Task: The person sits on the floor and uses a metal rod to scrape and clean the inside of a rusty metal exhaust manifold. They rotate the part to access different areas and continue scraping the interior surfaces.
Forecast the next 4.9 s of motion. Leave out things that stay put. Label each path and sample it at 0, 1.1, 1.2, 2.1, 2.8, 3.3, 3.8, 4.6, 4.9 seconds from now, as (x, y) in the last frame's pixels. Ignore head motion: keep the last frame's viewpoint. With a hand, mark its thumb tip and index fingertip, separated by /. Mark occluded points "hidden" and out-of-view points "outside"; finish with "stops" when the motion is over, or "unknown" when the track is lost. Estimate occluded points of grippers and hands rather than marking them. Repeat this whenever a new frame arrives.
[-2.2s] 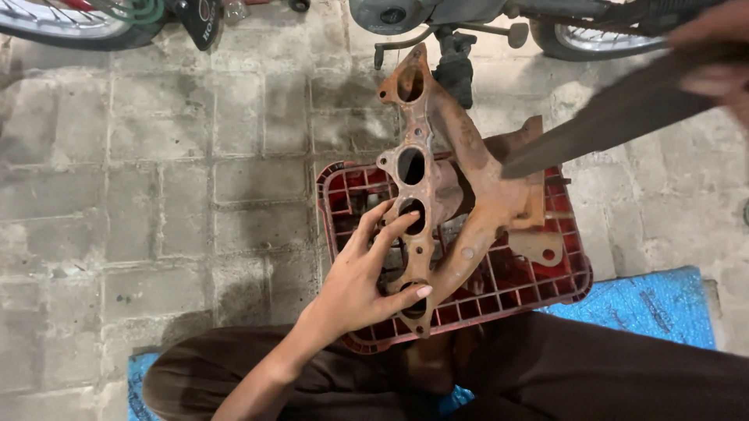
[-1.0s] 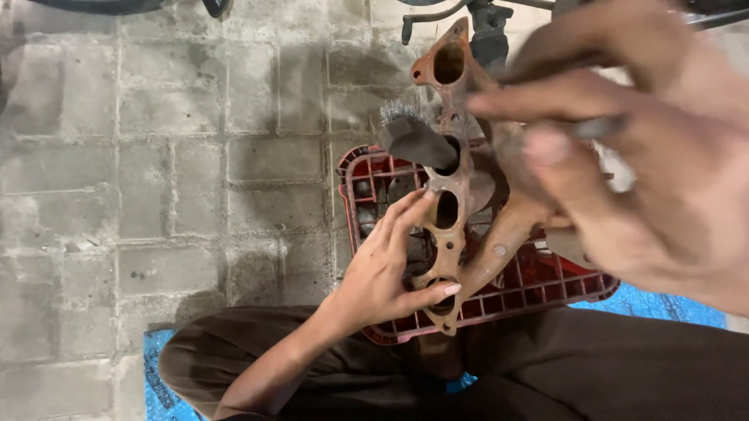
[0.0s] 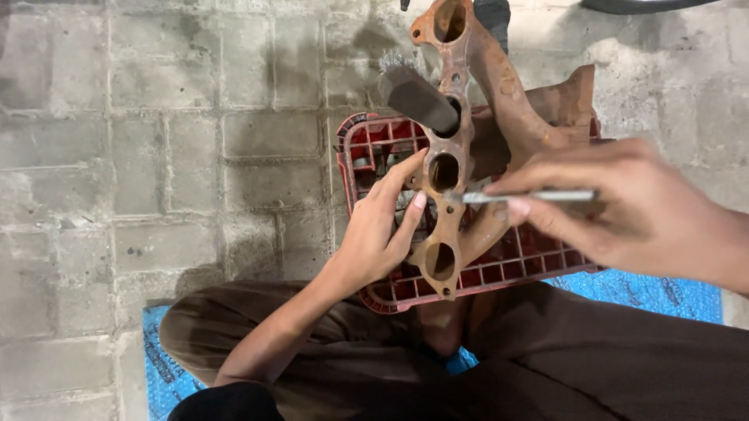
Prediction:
thin metal rod with wire bristle tip: (527, 196) (516, 215) (511, 209) (517, 216) (519, 218) (521, 200) (520, 209) (502, 186) (533, 213)
left hand: (420, 198)/(424, 153) (418, 188)/(428, 155) (415, 186)/(426, 152) (420, 210)/(432, 211) (420, 211)/(421, 205) (422, 228)/(433, 214) (422, 221)/(422, 220) (425, 227)/(422, 237) (416, 232)/(421, 237)
right hand: (515, 220)/(487, 203) (545, 220)/(492, 220) (545, 217)/(482, 205) (555, 230)/(489, 214) (556, 227)/(485, 211) (557, 207)/(490, 197) (556, 217)/(488, 207) (537, 219)/(509, 196) (525, 241)/(505, 218)

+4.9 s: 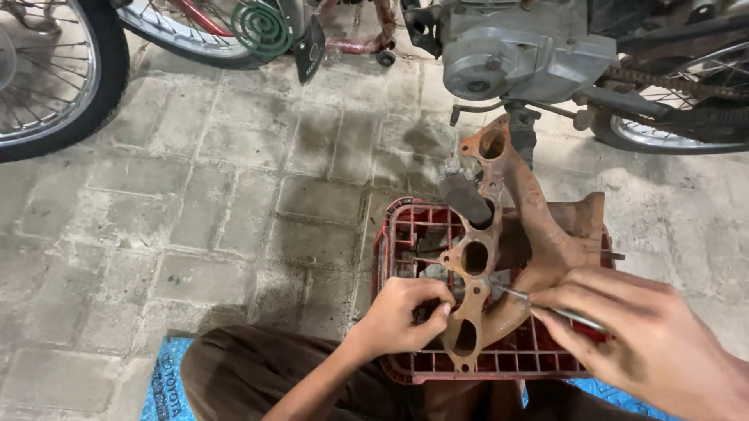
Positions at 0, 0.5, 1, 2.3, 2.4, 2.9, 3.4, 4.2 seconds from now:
thin metal rod with wire bristle tip: (550, 308) (508, 295) (532, 289) (542, 306) (533, 314) (547, 313) (538, 312) (531, 338)
left hand: (445, 307)/(448, 313) (459, 309)/(433, 320) (473, 343)/(441, 324) (476, 336)/(436, 323) (475, 336)/(439, 322) (476, 337)/(443, 324) (476, 337)/(437, 324) (476, 366)/(436, 324)
right hand: (543, 331)/(527, 307) (529, 321)/(515, 300) (540, 307)/(543, 282) (532, 328)/(536, 297) (523, 337)/(527, 304) (508, 324)/(502, 305) (505, 322)/(500, 315) (504, 337)/(490, 324)

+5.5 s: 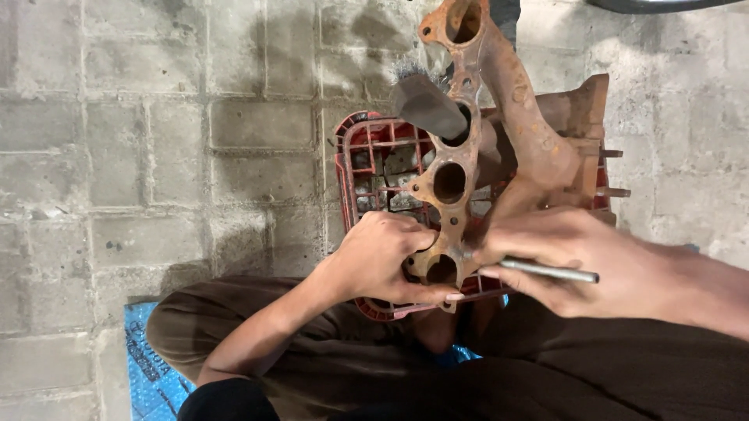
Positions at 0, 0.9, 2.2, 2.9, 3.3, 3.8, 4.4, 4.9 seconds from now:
thin metal rod with wire bristle tip: (534, 268) (539, 251) (532, 255) (524, 258) (522, 271) (530, 267) (526, 263) (500, 281)
left hand: (456, 299)/(427, 258) (455, 299)/(403, 259) (455, 300)/(406, 260) (455, 301)/(419, 260) (456, 300)/(427, 260) (456, 301)/(417, 262) stops
right hand: (491, 262)/(490, 270) (501, 252)/(493, 259) (498, 249)/(495, 263) (486, 262)/(485, 270) (490, 255)/(487, 270) (499, 260)/(488, 270) (499, 267)/(479, 262) (473, 274)/(470, 277)

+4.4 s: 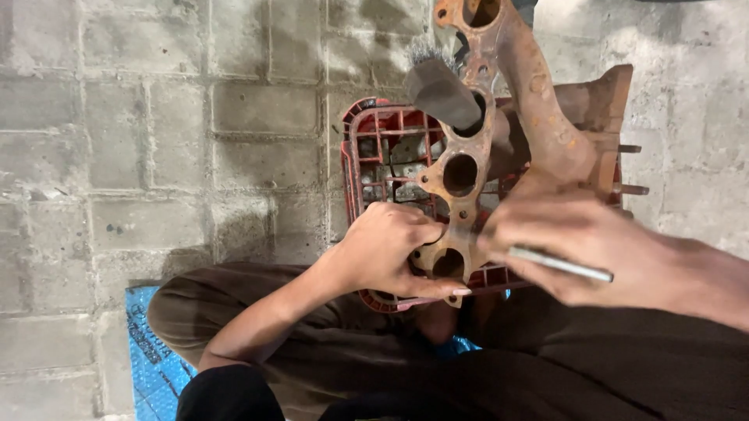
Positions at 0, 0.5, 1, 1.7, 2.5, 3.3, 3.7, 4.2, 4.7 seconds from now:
thin metal rod with wire bristle tip: (538, 258) (511, 276) (520, 289) (554, 280) (556, 270) (552, 279) (555, 257) (547, 253) (550, 260)
left hand: (463, 295)/(427, 254) (460, 306)/(423, 256) (405, 260)/(405, 247) (417, 263)/(406, 246) (422, 262)/(410, 244) (423, 267)/(405, 246) (427, 267)/(407, 247) stops
right hand: (510, 262)/(490, 257) (483, 269)/(480, 271) (490, 277)/(495, 280) (513, 285)/(528, 296) (508, 276)/(511, 277) (519, 270)/(526, 281) (517, 262)/(516, 266) (506, 263)/(506, 264) (510, 270)/(508, 269)

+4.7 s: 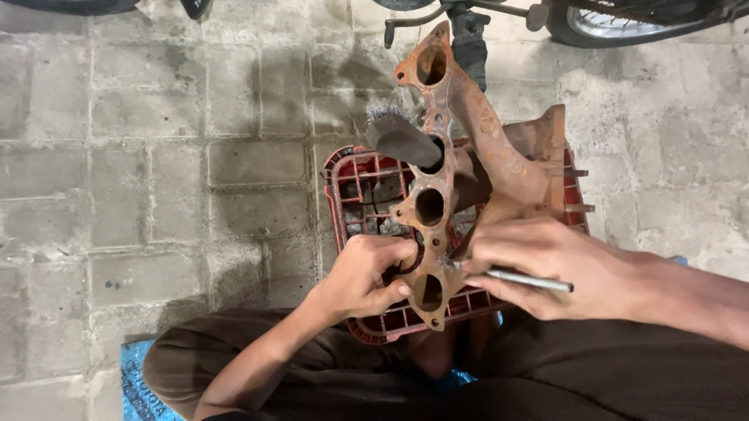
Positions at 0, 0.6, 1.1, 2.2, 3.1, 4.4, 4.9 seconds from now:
thin metal rod with wire bristle tip: (513, 277) (513, 292) (513, 290) (515, 280) (544, 256) (600, 186) (589, 186)
right hand: (480, 290)/(478, 289) (483, 289)/(481, 293) (482, 292)/(479, 292) (482, 297)/(485, 303) (519, 272)/(522, 280) (563, 214)/(564, 210) (564, 215)/(568, 208)

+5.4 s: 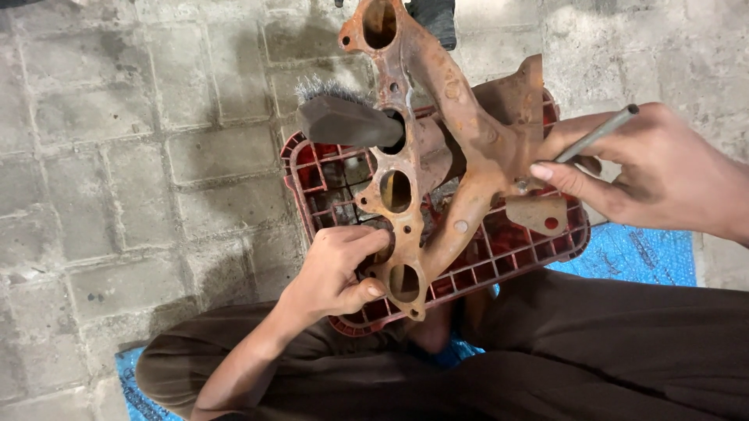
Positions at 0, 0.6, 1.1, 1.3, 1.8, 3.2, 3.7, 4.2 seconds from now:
thin metal rod with wire bristle tip: (578, 147) (562, 157) (553, 180) (549, 175) (551, 157) (569, 125) (562, 135) (551, 152)
right hand: (542, 182)/(547, 177) (535, 196)/(528, 185) (529, 205)/(511, 194) (526, 206)/(518, 196) (524, 179)/(528, 172) (532, 156)/(535, 149) (527, 156)/(540, 152) (528, 163)/(533, 163)

